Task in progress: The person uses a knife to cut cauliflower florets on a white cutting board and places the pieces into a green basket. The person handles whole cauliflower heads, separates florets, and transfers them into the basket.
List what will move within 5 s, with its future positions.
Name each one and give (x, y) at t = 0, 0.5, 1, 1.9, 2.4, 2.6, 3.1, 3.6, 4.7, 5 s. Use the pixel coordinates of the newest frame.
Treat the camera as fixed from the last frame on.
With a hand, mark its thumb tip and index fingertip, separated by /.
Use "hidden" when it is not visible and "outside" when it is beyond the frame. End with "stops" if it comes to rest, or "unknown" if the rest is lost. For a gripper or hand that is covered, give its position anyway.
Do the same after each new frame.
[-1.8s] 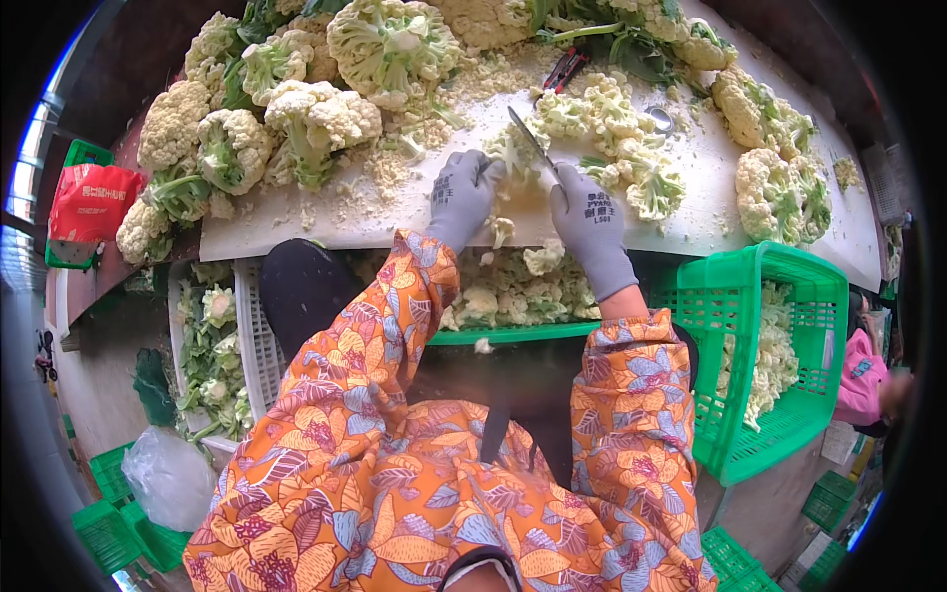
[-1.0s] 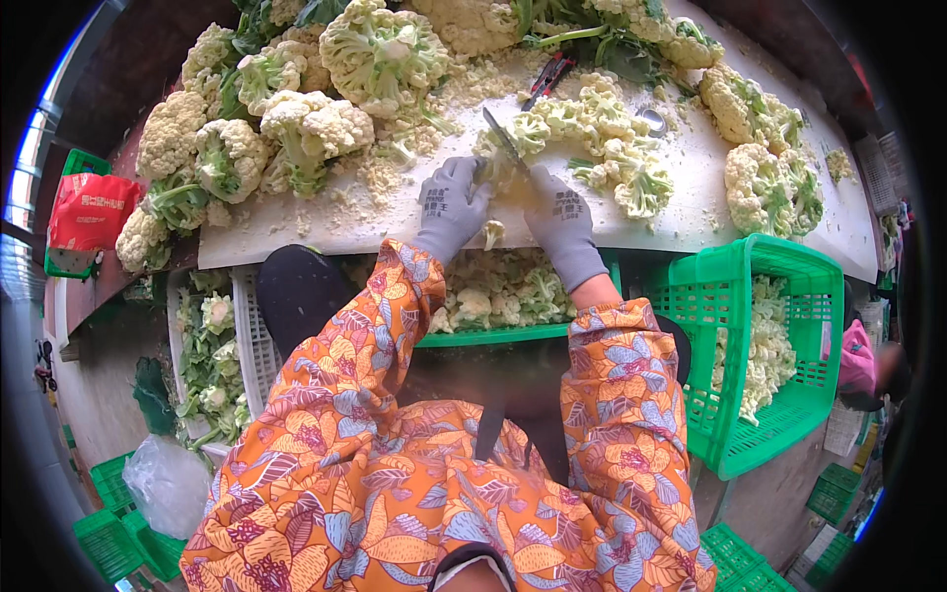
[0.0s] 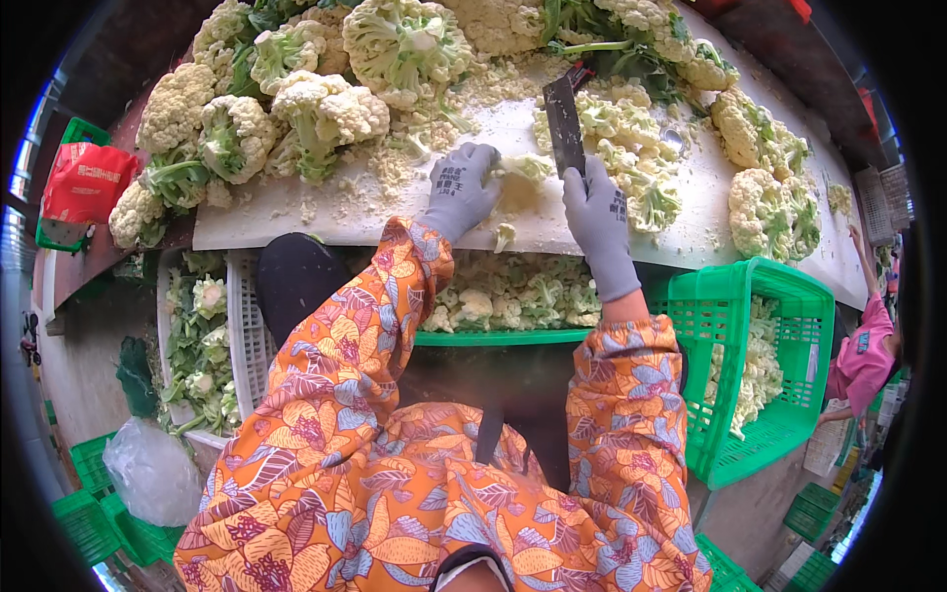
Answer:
cleaver with wooden handle: (565, 133) (513, 161) (591, 190) (576, 172) (582, 177) (574, 180) (604, 211) (662, 172) (594, 157) (563, 167)
green-stemmed cauliflower floret: (653, 207) (653, 207) (653, 207) (653, 207) (653, 207) (653, 207) (582, 175) (595, 188) (553, 174) (541, 172)
left hand: (494, 180)/(493, 164) (492, 177)/(482, 165) (503, 167)/(501, 149) (538, 169)/(523, 146) (530, 163)/(528, 146) (530, 179)/(521, 158) (558, 201)/(551, 167) (588, 194)/(573, 165) (552, 188)/(533, 173) (526, 186)/(522, 171)
right hand: (570, 173)/(571, 177) (525, 200)/(532, 197) (596, 221)/(595, 231) (584, 203)/(575, 205) (585, 204)/(577, 208) (583, 208)/(585, 210) (596, 237)/(594, 247) (652, 211)/(650, 215) (603, 203)/(605, 208) (572, 200)/(573, 198)

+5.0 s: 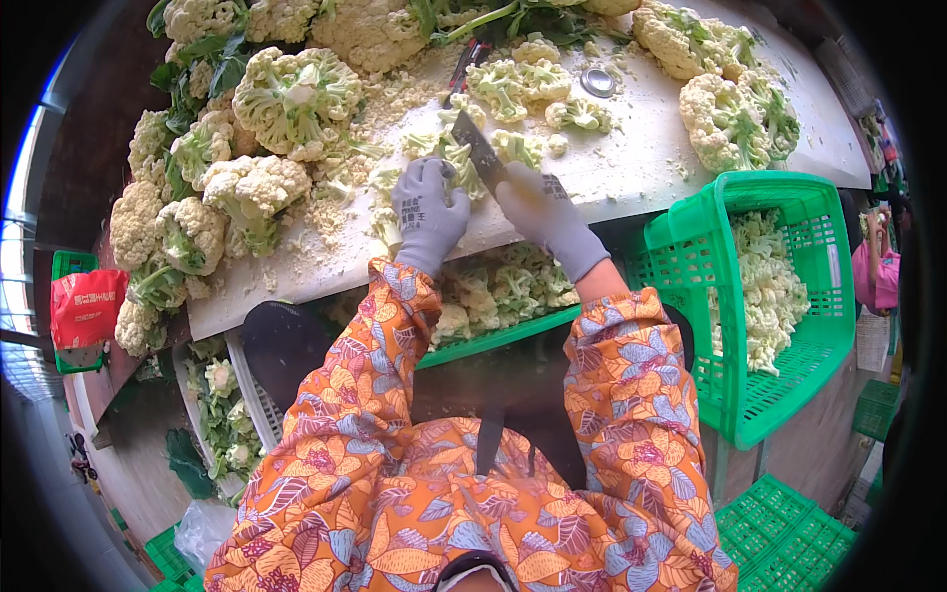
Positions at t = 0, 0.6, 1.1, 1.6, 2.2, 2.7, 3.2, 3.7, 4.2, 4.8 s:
cleaver with wooden handle: (482, 154) (544, 137) (526, 164) (503, 145) (530, 152) (486, 136) (500, 155) (611, 112) (552, 156) (524, 151)
pale green cauliflower floret: (584, 115) (584, 115) (584, 115) (584, 115) (584, 115) (584, 115) (584, 115) (584, 115) (504, 148) (492, 156)
left hand: (456, 186)/(447, 173) (501, 158)/(501, 149) (455, 131)/(448, 113) (460, 177)/(451, 169) (475, 140)/(465, 115) (472, 152)/(456, 142) (450, 167)/(444, 166) (456, 109)/(454, 103) (484, 163)/(478, 132) (478, 154)/(473, 147)
right hand: (503, 184)/(506, 181) (551, 184)/(557, 185) (538, 188)/(543, 193) (513, 166)/(506, 177) (545, 179)/(550, 181) (507, 172)/(514, 170) (512, 179)/(507, 189) (607, 147)/(611, 154) (553, 191)/(561, 197) (542, 189)/(549, 192)

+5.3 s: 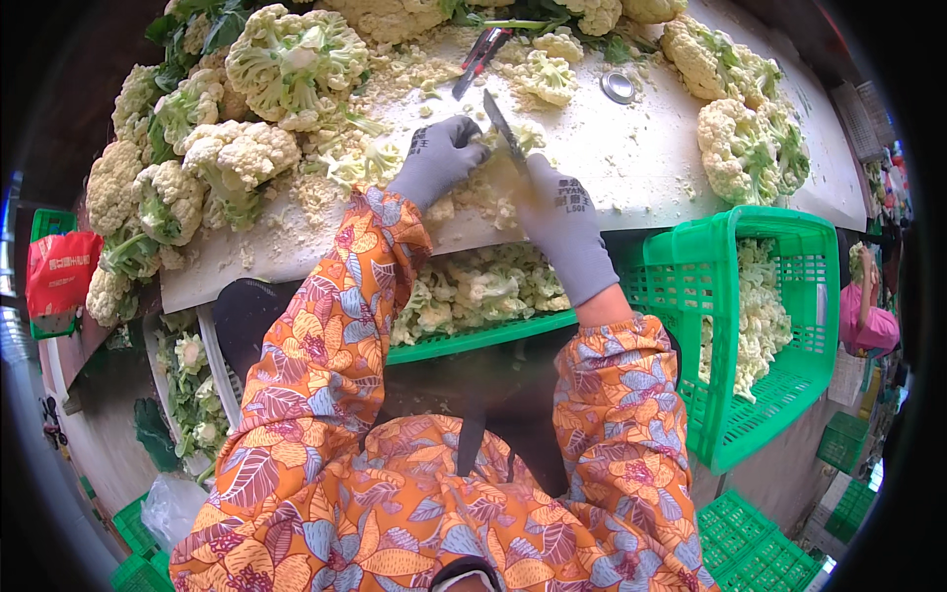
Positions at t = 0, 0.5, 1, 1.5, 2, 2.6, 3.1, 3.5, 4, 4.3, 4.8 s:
cleaver with wooden handle: (507, 136) (529, 124) (576, 117) (543, 150) (576, 137) (523, 111) (539, 116) (531, 124) (588, 130) (610, 117) (604, 117)
cream cauliflower floret: (546, 80) (546, 80) (546, 80) (546, 80) (542, 112) (498, 148) (493, 151) hidden hidden hidden hidden
small cauliflower floret: (558, 47) (558, 47) (558, 47) (558, 47) (558, 47) (558, 47) (558, 47) (558, 47) (558, 47) (558, 47) (549, 92)
left hand: (483, 149)/(475, 144) (474, 157)/(462, 151) (470, 153)/(468, 121) (490, 149)/(495, 147) (522, 118)/(525, 97) (482, 152)/(470, 138) (480, 163)/(462, 162) (469, 166)/(448, 162) (490, 119)/(486, 91) (555, 105)/(530, 103) (551, 108)/(529, 82)
right hand: (522, 179)/(530, 178) (534, 158)/(534, 166) (579, 162)/(568, 159) (549, 181)/(549, 184) (565, 170)/(565, 177) (542, 163)/(548, 162) (545, 152)/(550, 160) (538, 158)/(529, 153) (588, 167)/(591, 170) (602, 157)/(607, 166) (596, 147)/(599, 158)

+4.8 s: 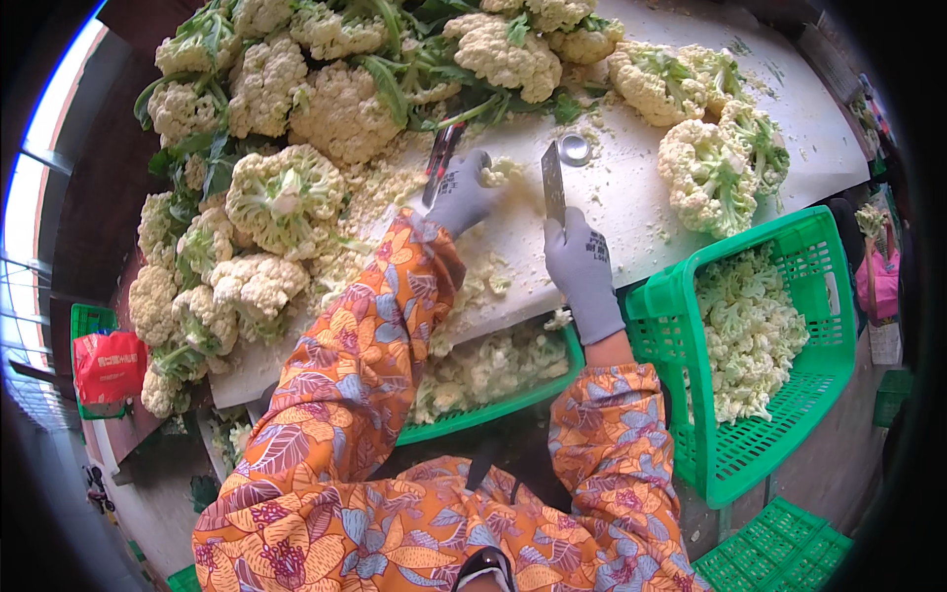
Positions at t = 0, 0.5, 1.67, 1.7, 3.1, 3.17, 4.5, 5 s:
cleaver with wooden handle: (553, 188) (494, 200) (530, 207) (524, 209) (522, 226) stops
small cauliflower floret: (502, 173) (470, 232) hidden hidden hidden hidden hidden hidden
handful of cut cauliflower pieces: hidden (469, 291) (469, 291) (469, 291) (437, 288) (440, 284) hidden hidden
handful of cauliflower scraps: hidden hidden hidden hidden hidden hidden (405, 191) (440, 203)
left hand: (511, 185)/(486, 163) (461, 224)/(456, 217) (480, 230)/(470, 203) (484, 231)/(473, 207) (417, 351)/(369, 276) (425, 338)/(387, 252) (428, 284)/(407, 248) (431, 196)/(427, 186)
right hand: (551, 221)/(559, 228) (509, 249)/(516, 245) (546, 240)/(550, 241) (542, 242)/(547, 243) (471, 339)/(466, 256) (468, 330)/(451, 246) (491, 308)/(505, 269) (452, 198)/(460, 187)

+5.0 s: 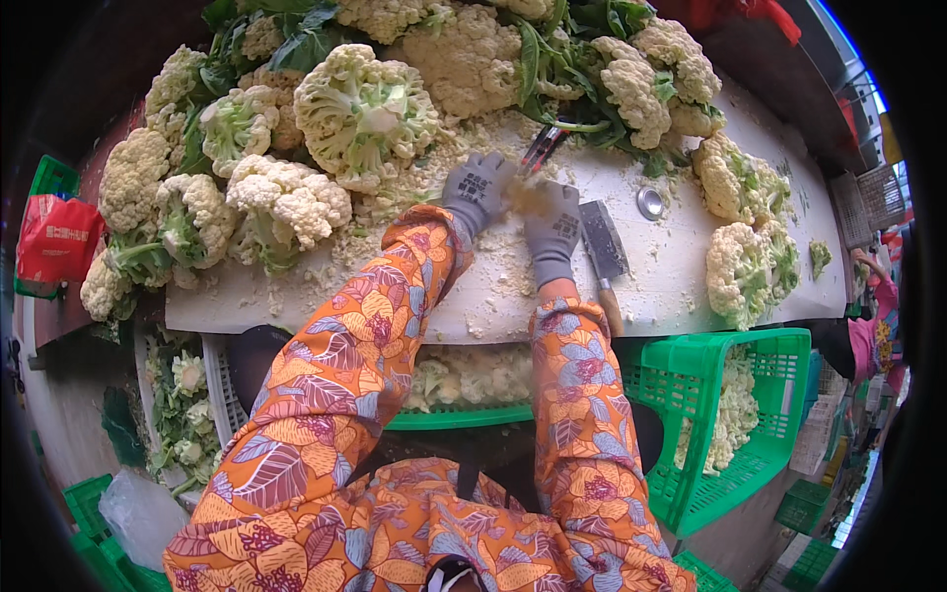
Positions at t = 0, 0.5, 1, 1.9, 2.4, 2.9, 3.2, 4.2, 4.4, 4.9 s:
round metal scraper cup: (650, 203) (650, 203) (650, 203) (650, 203) (650, 202) (650, 202) (646, 198) (466, 240) (456, 250) (472, 242)
large cauliflower head: (738, 274) (738, 274) (738, 274) (754, 280) (683, 184) (394, 221) (418, 225) (409, 194) (414, 195) (430, 192)
handful of cauliflower scraps: (516, 192) (748, 340) hidden hidden hidden hidden hidden hidden hidden hidden
left hand: (507, 182)/(505, 169) (721, 336)/(727, 312) (478, 303)/(491, 258) (752, 289)/(772, 256) (684, 174)/(667, 139) (384, 211)/(400, 202) (393, 222)/(409, 212) (404, 198)/(424, 185) (399, 206)/(419, 192) (400, 208)/(420, 194)
right hand: (526, 193)/(536, 185) (738, 328)/(746, 319) (610, 316)/(631, 289) (531, 316)/(539, 303) (567, 300)/(574, 267) (639, 209)/(655, 205) (631, 192)/(649, 188) (459, 217)/(472, 208) (485, 211)/(498, 213) (473, 220)/(494, 203)

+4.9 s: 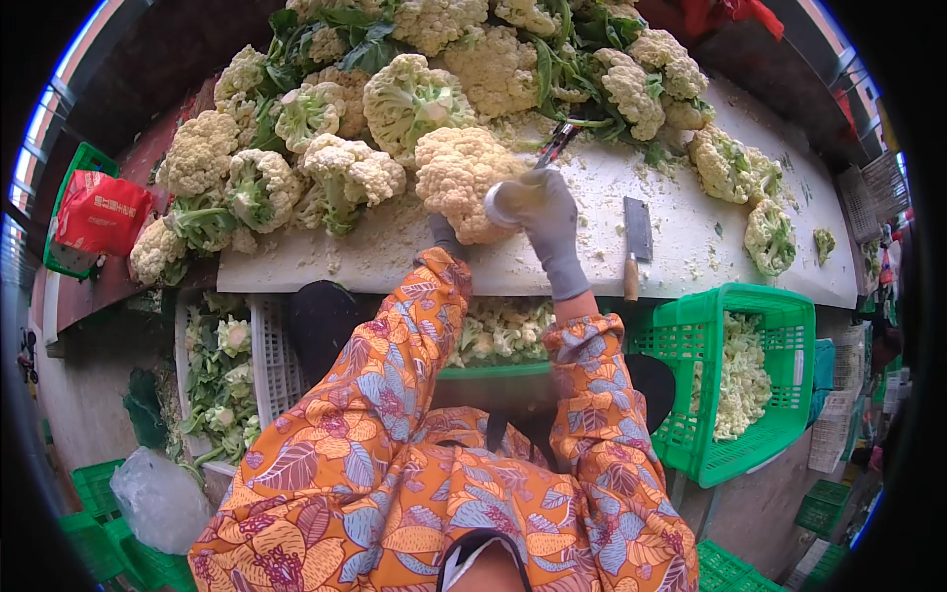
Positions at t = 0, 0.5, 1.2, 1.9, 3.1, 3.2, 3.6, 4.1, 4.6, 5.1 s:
cleaver with wooden handle: (636, 235) (636, 235) (636, 235) (636, 235) (636, 235) (636, 235) (636, 235) (636, 235) (645, 194) (597, 160)
round metal scraper cup: (505, 204) (549, 171) (476, 126) (545, 156) (565, 171) (514, 170) (570, 150) (587, 221) (582, 230) hidden
large cauliflower head: (465, 181) (487, 187) (468, 187) (504, 194) (485, 192) (471, 198) (524, 201) (533, 200) (540, 204) (542, 215)
left hand: (441, 191)/(456, 182) (445, 193)/(459, 183) (441, 192)/(453, 181) (449, 194)/(460, 185) (446, 176)/(462, 164) (441, 175)/(462, 166) (494, 182)/(501, 162) (510, 178)/(516, 161) (535, 180)/(533, 166) (544, 183)/(543, 172)
right hand: (504, 192)/(520, 181) (542, 151)/(553, 162) (489, 122)/(498, 126) (517, 136)/(523, 142) (559, 164)/(556, 164) (521, 162)/(523, 156) (571, 147)/(570, 133) (602, 213)/(611, 209) (654, 224)/(658, 222) (635, 185)/(646, 202)

